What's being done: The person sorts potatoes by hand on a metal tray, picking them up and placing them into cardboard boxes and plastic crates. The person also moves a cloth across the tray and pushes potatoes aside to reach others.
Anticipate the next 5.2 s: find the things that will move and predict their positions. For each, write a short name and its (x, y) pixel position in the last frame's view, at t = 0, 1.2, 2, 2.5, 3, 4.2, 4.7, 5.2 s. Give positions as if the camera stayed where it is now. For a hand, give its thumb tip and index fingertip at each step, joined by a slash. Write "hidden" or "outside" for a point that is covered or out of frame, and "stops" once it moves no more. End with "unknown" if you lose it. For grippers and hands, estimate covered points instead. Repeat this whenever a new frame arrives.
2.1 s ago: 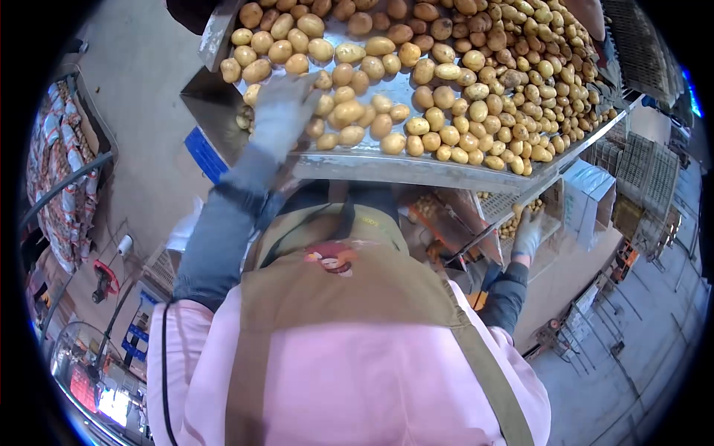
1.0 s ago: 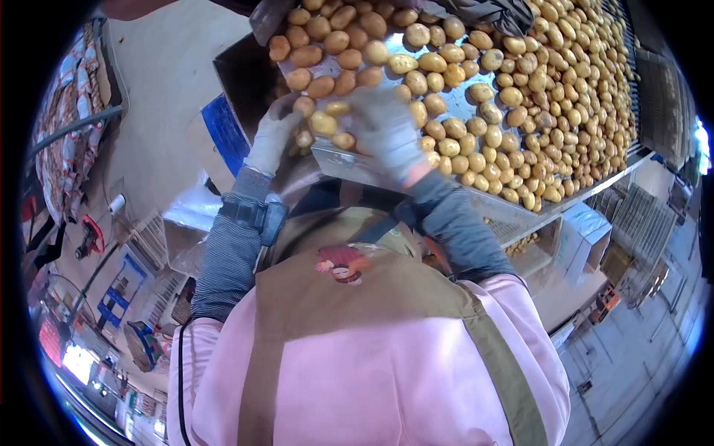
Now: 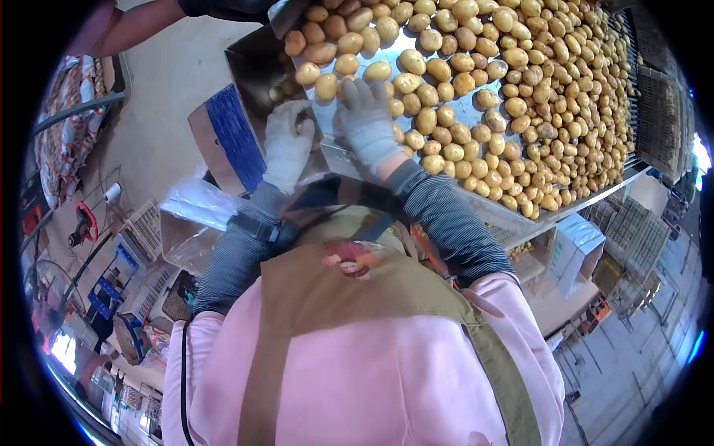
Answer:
left hand: (307, 123)/(307, 101) (409, 189)/(415, 176) (305, 115)/(305, 97) (290, 105)/(298, 89) (288, 100)/(297, 75) (322, 95)/(325, 86) (283, 101)/(291, 105) (385, 93)/(387, 81)
right hand: (345, 113)/(342, 102) (424, 185)/(420, 174) (342, 151)/(353, 116) (350, 156)/(351, 124) (341, 68)/(349, 48) (349, 85)/(338, 92) (339, 122)/(337, 91) (434, 191)/(430, 183)

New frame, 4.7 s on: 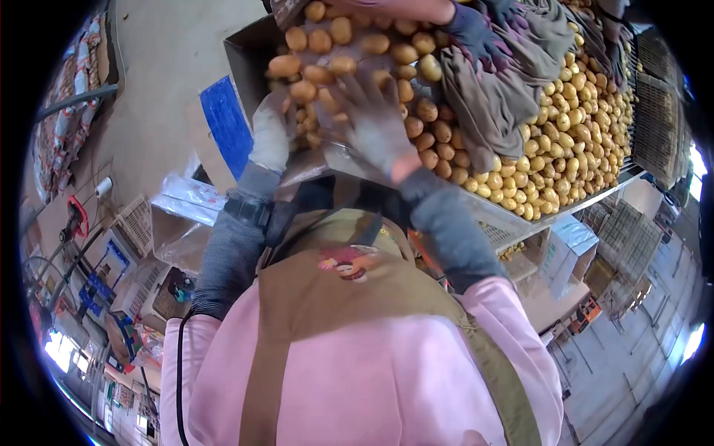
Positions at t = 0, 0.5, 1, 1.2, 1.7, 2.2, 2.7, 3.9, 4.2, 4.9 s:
small yellow potato: hidden (446, 201) (429, 191) (427, 197) (464, 271) (469, 303) hidden hidden hidden hidden
handful of small potatoes: hidden hidden hidden hidden hidden hidden hidden (470, 276) (486, 273) (513, 267)
left hand: (284, 94)/(291, 98) (390, 89)/(393, 77) (428, 136)/(429, 112) (388, 90)/(385, 76) (483, 262)/(501, 235) (432, 227)/(432, 215) (323, 103)/(321, 95) (427, 159)/(441, 143) (451, 150)/(446, 138) (429, 167)/(417, 195)
right hand: (341, 117)/(341, 85) (435, 190)/(432, 182) (445, 165)/(432, 154) (445, 164)/(426, 171) (496, 258)/(483, 240) (487, 297)/(484, 291) (445, 154)/(450, 133) (482, 262)/(471, 256) (536, 240)/(534, 232) (520, 258)/(516, 253)

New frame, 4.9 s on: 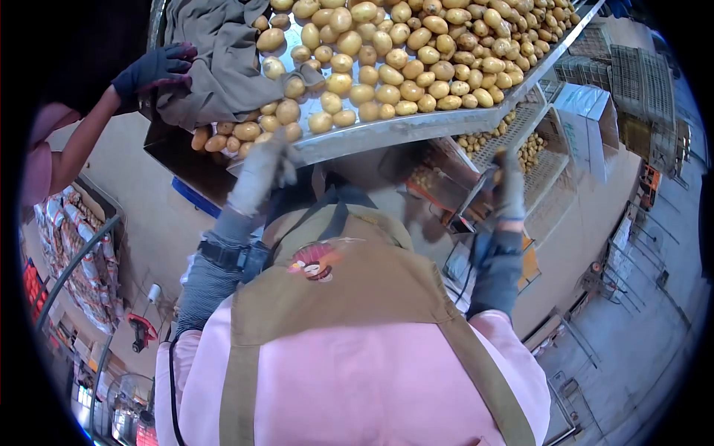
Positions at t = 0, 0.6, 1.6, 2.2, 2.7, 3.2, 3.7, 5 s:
blemished yellow potato: hidden hidden (297, 49) (466, 178) hidden hidden hidden hidden
large oval potato: hidden hidden hidden hidden (296, 126) (231, 142) (209, 155) hidden
small yellow potato: hidden hidden hidden hidden (238, 152) (254, 136) hidden hidden
left hand: (283, 134)/(297, 162) (228, 161)/(239, 160) (242, 110)/(246, 102) (281, 90)/(282, 87) (230, 143)/(234, 136) (217, 141)/(239, 134) (185, 154)/(214, 152) (200, 144)/(177, 127)
right hand: (499, 153)/(493, 149) (495, 162)/(497, 159) (292, 44)/(288, 37) (464, 163)/(454, 168) (292, 149)/(291, 114) (241, 164)/(223, 128) (227, 117)/(215, 90) (198, 94)/(186, 72)

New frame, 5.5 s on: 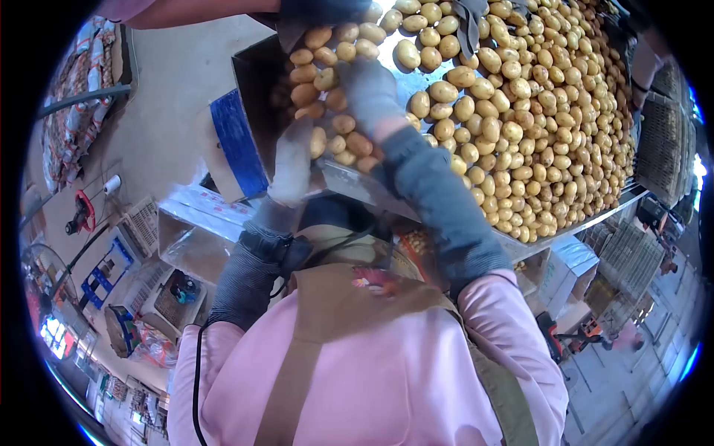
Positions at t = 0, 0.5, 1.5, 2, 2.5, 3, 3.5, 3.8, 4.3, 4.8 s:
round yellow potato: (318, 142) (436, 193) hidden hidden hidden hidden hidden hidden hidden hidden
left hand: (310, 126)/(323, 128) (432, 202)/(441, 173) (375, 199)/(377, 185) (320, 121)/(318, 96) (334, 146)/(315, 131) (307, 109)/(308, 106) (322, 129)/(305, 105) (339, 130)/(307, 107) (384, 115)/(381, 87) (391, 148)/(383, 126)
right hand: (352, 81)/(349, 71) (451, 204)/(438, 185) (507, 323)/(506, 319) (378, 155)/(387, 120) (369, 161)/(371, 131) (343, 143)/(344, 109) (422, 125)/(428, 103) (378, 144)/(388, 112) (435, 168)/(442, 152) (414, 183)/(421, 159)

